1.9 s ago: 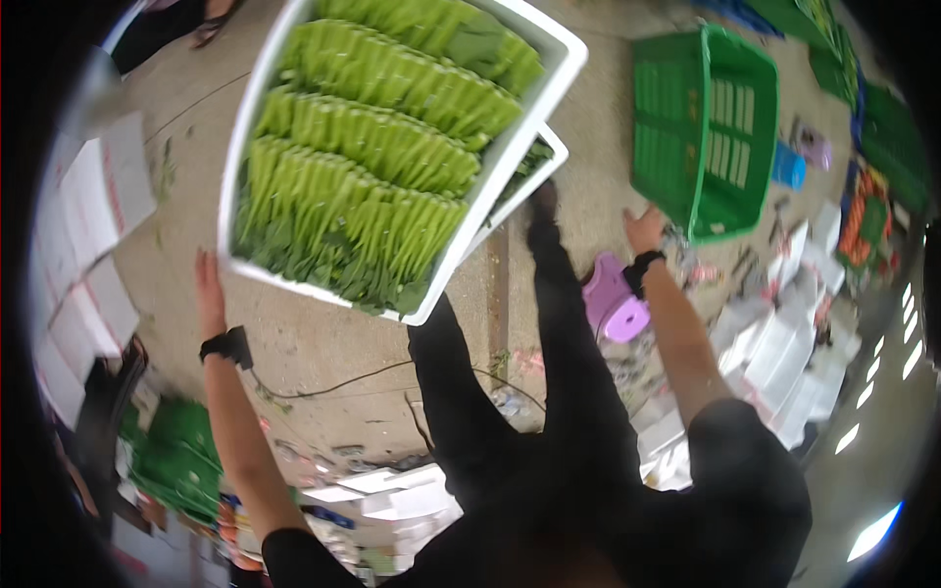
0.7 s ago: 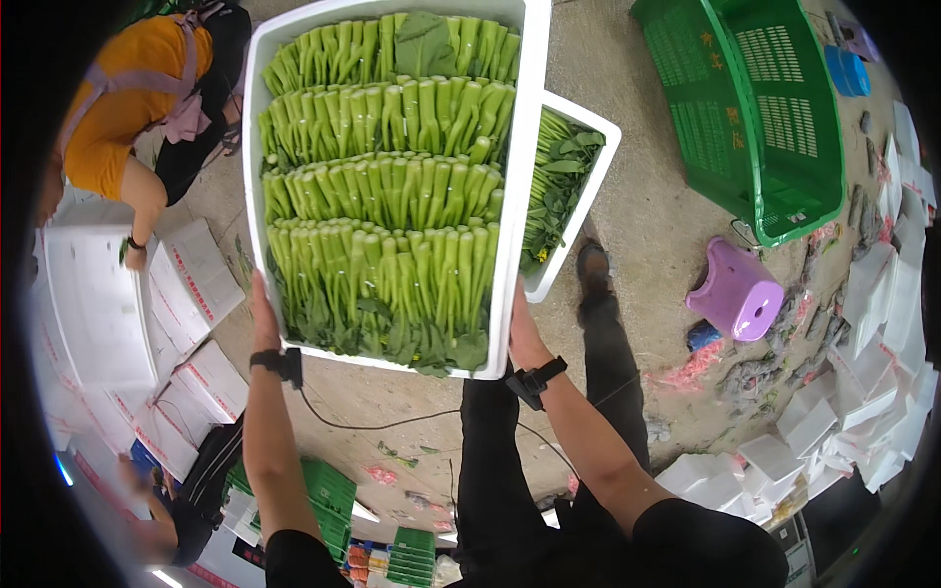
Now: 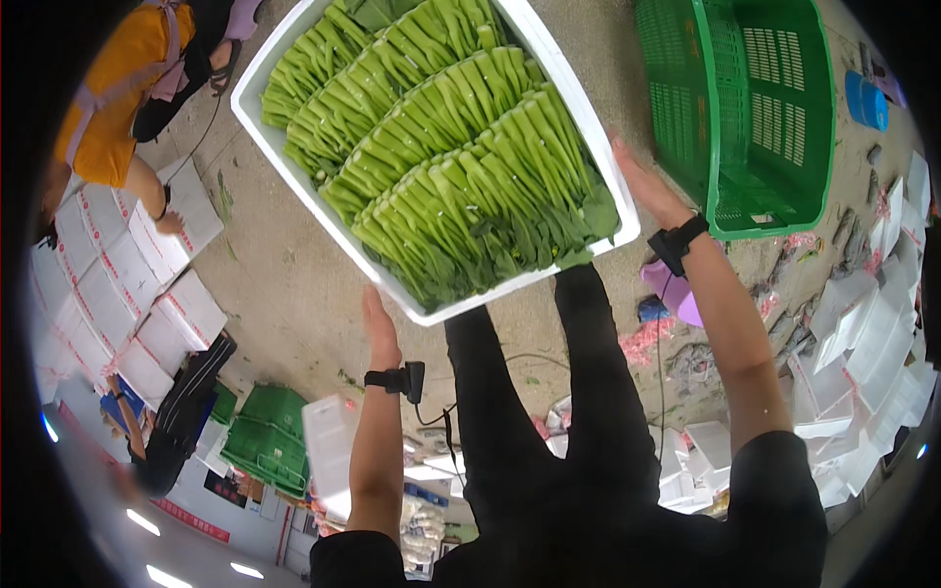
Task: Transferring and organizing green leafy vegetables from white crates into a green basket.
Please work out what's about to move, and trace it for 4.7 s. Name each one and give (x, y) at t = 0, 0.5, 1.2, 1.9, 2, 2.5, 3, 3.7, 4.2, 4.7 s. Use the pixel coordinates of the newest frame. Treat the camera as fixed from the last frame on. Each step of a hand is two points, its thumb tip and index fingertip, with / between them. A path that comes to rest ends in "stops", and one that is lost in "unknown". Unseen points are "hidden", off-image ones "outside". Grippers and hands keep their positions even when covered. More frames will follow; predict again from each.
left hand: (372, 288)/(368, 283) (485, 229)/(477, 216) (353, 322)/(323, 311) (372, 280)/(367, 266) (356, 308)/(350, 299) (440, 245)/(433, 239) (341, 310)/(308, 316) (422, 234)/(414, 223) (370, 294)/(334, 278) (443, 228)/(422, 220)
right hand: (622, 146)/(612, 139) (529, 215)/(530, 195) (503, 191)/(498, 184) (556, 356)/(548, 331) (538, 333)/(535, 310) (459, 237)/(457, 219) (442, 221)/(437, 204) (446, 228)/(446, 223) (451, 240)/(445, 217) (461, 220)/(452, 198)

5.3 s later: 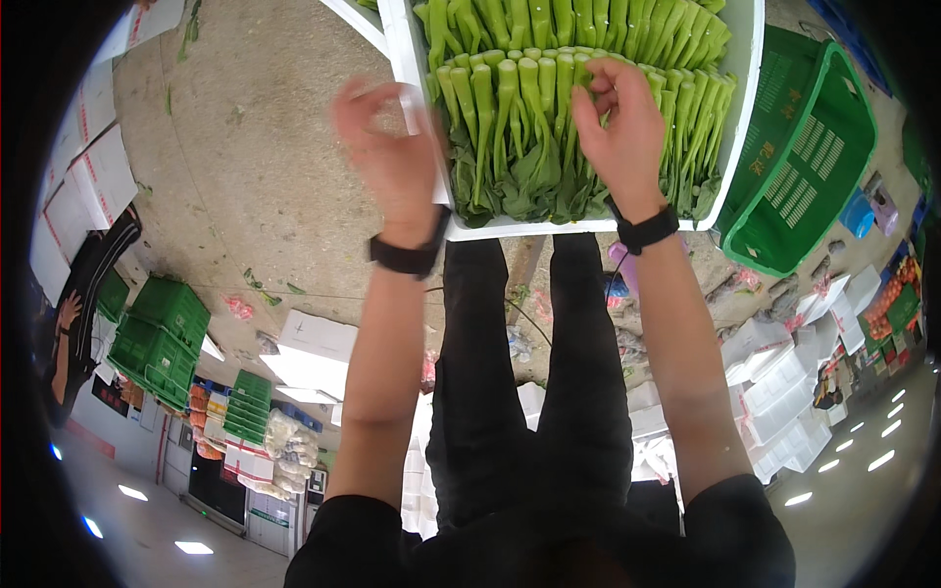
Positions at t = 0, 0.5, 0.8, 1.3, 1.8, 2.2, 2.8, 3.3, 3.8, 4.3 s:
left hand: (412, 110)/(386, 79) (345, 184)/(292, 173) (326, 233)/(273, 197) (384, 200)/(323, 165) unknown
right hand: (580, 94)/(592, 75) (490, 237)/(471, 221) (607, 185)/(628, 168) (667, 134)/(670, 124) (701, 122)/(704, 113) (767, 124)/(817, 97) (696, 201)/(704, 185) (633, 188)/(643, 163) (523, 256)/(521, 223) (612, 124)/(622, 113)

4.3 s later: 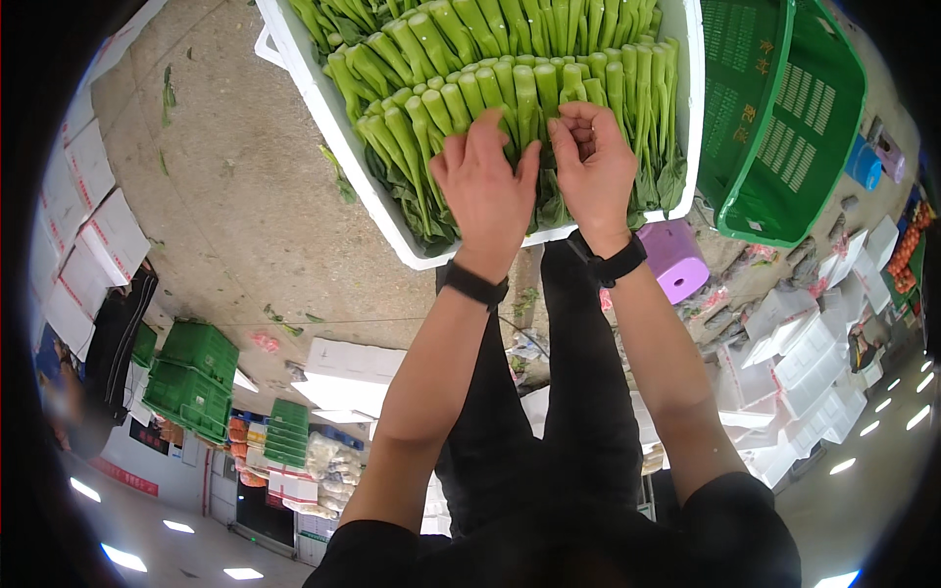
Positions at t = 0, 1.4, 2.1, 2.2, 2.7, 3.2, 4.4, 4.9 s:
bunch of leafy green stalks: (522, 140) (522, 140) (522, 140) (522, 140) (526, 128) (523, 124) (557, 129) (539, 129)
left hand: (524, 147)/(493, 112) (408, 207)/(374, 179) (459, 240)/(408, 210) (462, 240)/(412, 210) (469, 237)/(424, 209) (472, 208)/(418, 190) (605, 129)/(596, 37) (621, 140)/(644, 115)
right hand: (555, 127)/(564, 113) (623, 230)/(629, 218) (600, 144)/(661, 150) (592, 142)/(657, 150) (561, 186)/(608, 178) (551, 185)/(600, 162) (608, 173)/(640, 149) (573, 159)/(610, 134)

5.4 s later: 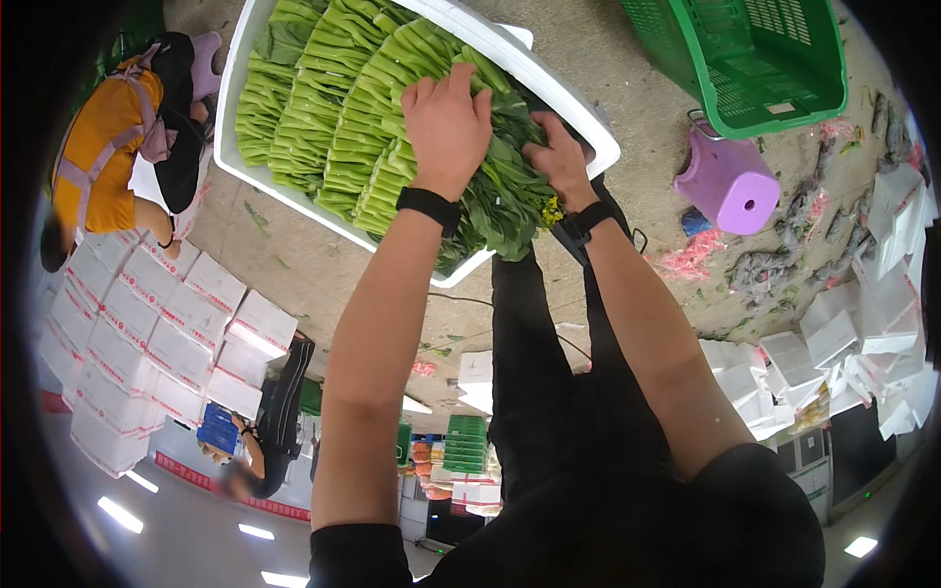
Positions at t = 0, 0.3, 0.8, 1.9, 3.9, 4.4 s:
left hand: (481, 92)/(471, 78) (479, 82)/(473, 74) (485, 78)/(477, 74) (379, 339)/(346, 314) (448, 181)/(411, 178) (446, 208)/(438, 231)
right hand: (523, 148)/(531, 117) (521, 146)/(525, 120) (527, 134)/(521, 118) (492, 182)/(520, 131) (509, 170)/(543, 133) (510, 171)/(544, 120)

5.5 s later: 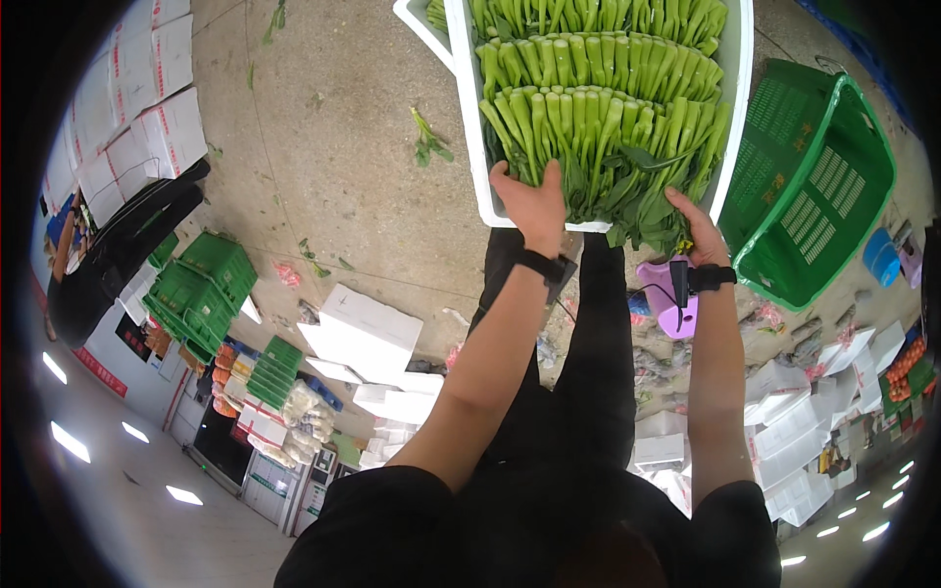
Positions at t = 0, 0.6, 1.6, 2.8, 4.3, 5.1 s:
left hand: (552, 162)/(511, 156) (558, 172)/(531, 161) (568, 159)/(526, 154) (486, 66)/(462, 61) (591, 168)/(544, 162) (587, 175)/(523, 143)

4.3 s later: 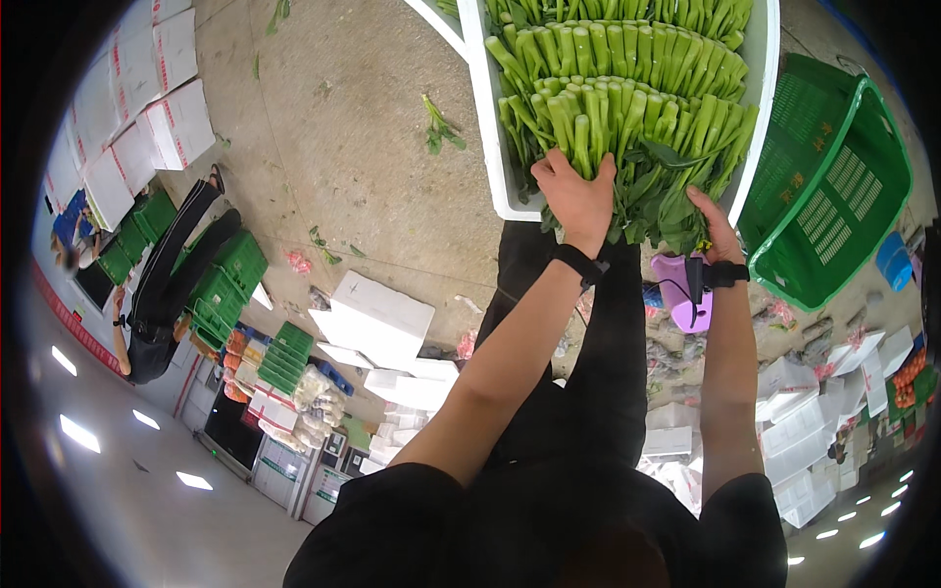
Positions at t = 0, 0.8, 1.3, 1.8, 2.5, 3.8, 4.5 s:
bunch of leafy green stalks: (640, 159) (634, 156) (638, 158) (636, 163) (635, 170) (660, 157) (708, 318)
left hand: (609, 163)/(561, 155) (606, 169)/(540, 134) (601, 185)/(557, 159) (601, 167)/(567, 151) (587, 167)/(601, 160) (606, 172)/(619, 166) (576, 410)/(593, 353)
right hand: (691, 187)/(677, 186) (690, 188)/(677, 190) (687, 192)/(675, 189) (697, 192)/(681, 188) (695, 192)/(671, 185) (685, 198)/(672, 180) (707, 421)/(717, 364)

